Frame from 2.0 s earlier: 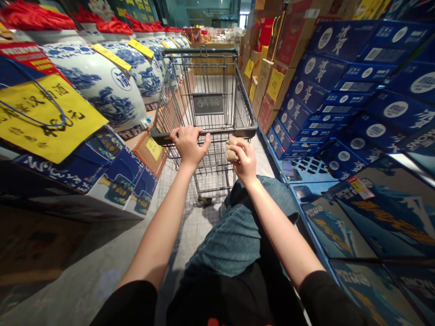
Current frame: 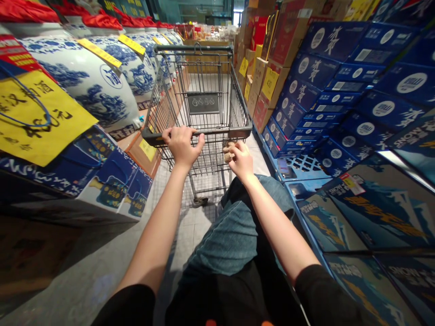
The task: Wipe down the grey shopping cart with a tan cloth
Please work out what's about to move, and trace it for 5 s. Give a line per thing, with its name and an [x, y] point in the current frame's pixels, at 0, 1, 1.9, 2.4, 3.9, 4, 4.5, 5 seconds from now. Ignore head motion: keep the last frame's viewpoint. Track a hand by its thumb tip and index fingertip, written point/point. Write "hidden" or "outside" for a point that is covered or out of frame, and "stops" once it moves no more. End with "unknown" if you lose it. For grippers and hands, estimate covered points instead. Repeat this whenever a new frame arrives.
tan cloth: [228, 153] [237, 153] [226, 166] hidden [236, 148] [234, 151] [233, 152] [230, 155]
right hand: [232, 157]/[227, 157] [239, 155]/[235, 154] [228, 167]/[224, 166] unknown

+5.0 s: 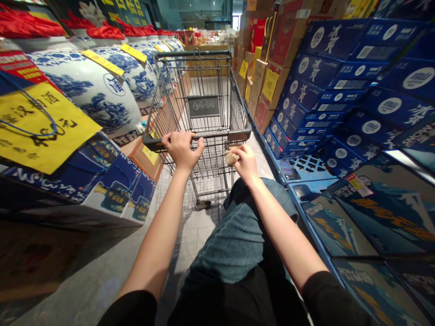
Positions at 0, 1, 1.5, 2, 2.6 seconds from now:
tan cloth: [231, 157] [247, 145] [249, 141] [243, 136] [232, 127]
left hand: [201, 138]/[197, 140] [202, 138]/[197, 140] [200, 139]/[195, 140] [200, 139]/[198, 132] [224, 139]/[224, 136]
right hand: [238, 154]/[232, 152] [248, 144]/[247, 146] [248, 140]/[250, 140] unknown

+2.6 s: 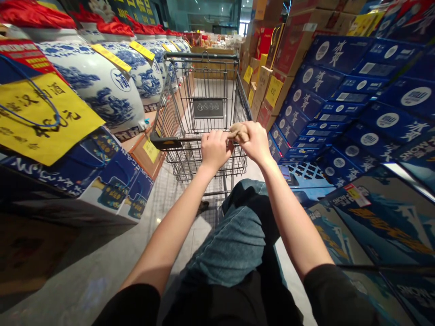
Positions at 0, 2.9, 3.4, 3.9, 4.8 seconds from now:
tan cloth: [239, 132] hidden [242, 150] [235, 152] [217, 160]
left hand: [229, 144]/[229, 141] [230, 143]/[231, 141] [220, 135]/[221, 135] [190, 134]/[192, 137] [171, 143]/[174, 149]

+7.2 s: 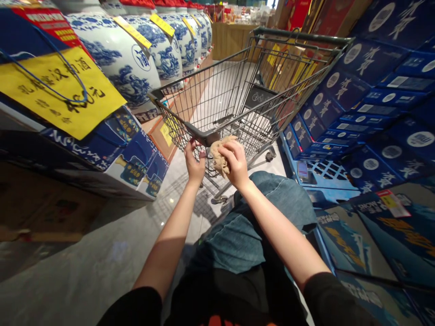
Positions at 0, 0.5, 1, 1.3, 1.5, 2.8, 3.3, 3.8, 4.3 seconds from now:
tan cloth: [220, 156] [216, 160] [215, 165] [215, 169] [218, 169] [213, 174] [216, 180] [213, 177] [215, 172]
left hand: [203, 151]/[193, 139] [205, 156]/[200, 148] [204, 158]/[203, 148] [203, 159]/[201, 146] [202, 162]/[201, 146] [200, 166]/[201, 146] stops
right hand: [218, 159]/[213, 153] [215, 161]/[213, 159] [213, 166]/[212, 164] [213, 172]/[212, 170] [214, 172]/[212, 170] [216, 172]/[214, 170] [218, 180]/[216, 179] [217, 175]/[213, 172] [221, 171]/[218, 168]

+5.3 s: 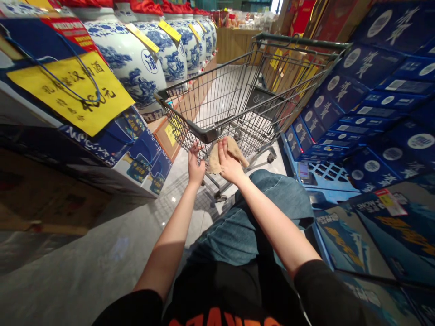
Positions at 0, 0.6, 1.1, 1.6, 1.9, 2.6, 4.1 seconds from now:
tan cloth: [223, 156] [231, 148] [232, 147] [238, 144] [227, 152] [229, 156] [237, 138]
left hand: [202, 161]/[203, 147] [210, 132]/[214, 126] [214, 121]/[212, 134] [213, 122]/[211, 136] [212, 122]/[209, 136] stops
right hand: [216, 164]/[219, 144] [222, 149]/[232, 131] [222, 152]/[226, 133] [228, 149]/[240, 130] [212, 161]/[218, 138] [214, 165]/[205, 149] [229, 146]/[239, 124]

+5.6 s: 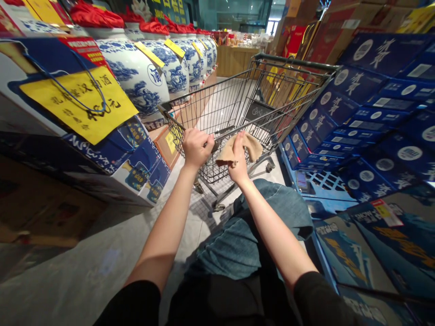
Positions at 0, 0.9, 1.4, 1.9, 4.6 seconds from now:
grey wire shopping cart: [238, 118] [244, 122] [249, 124] [255, 124] [255, 126]
tan cloth: [239, 149] [252, 137] [249, 129] [213, 138] [204, 196]
left hand: [213, 135]/[206, 148] [183, 133]/[183, 146] [183, 133]/[181, 147] [183, 132]/[181, 147] [183, 136]/[178, 151]
right hand: [226, 154]/[240, 133] [232, 141]/[243, 119] [224, 141]/[221, 118] [190, 151]/[182, 129] [201, 212]/[197, 207]

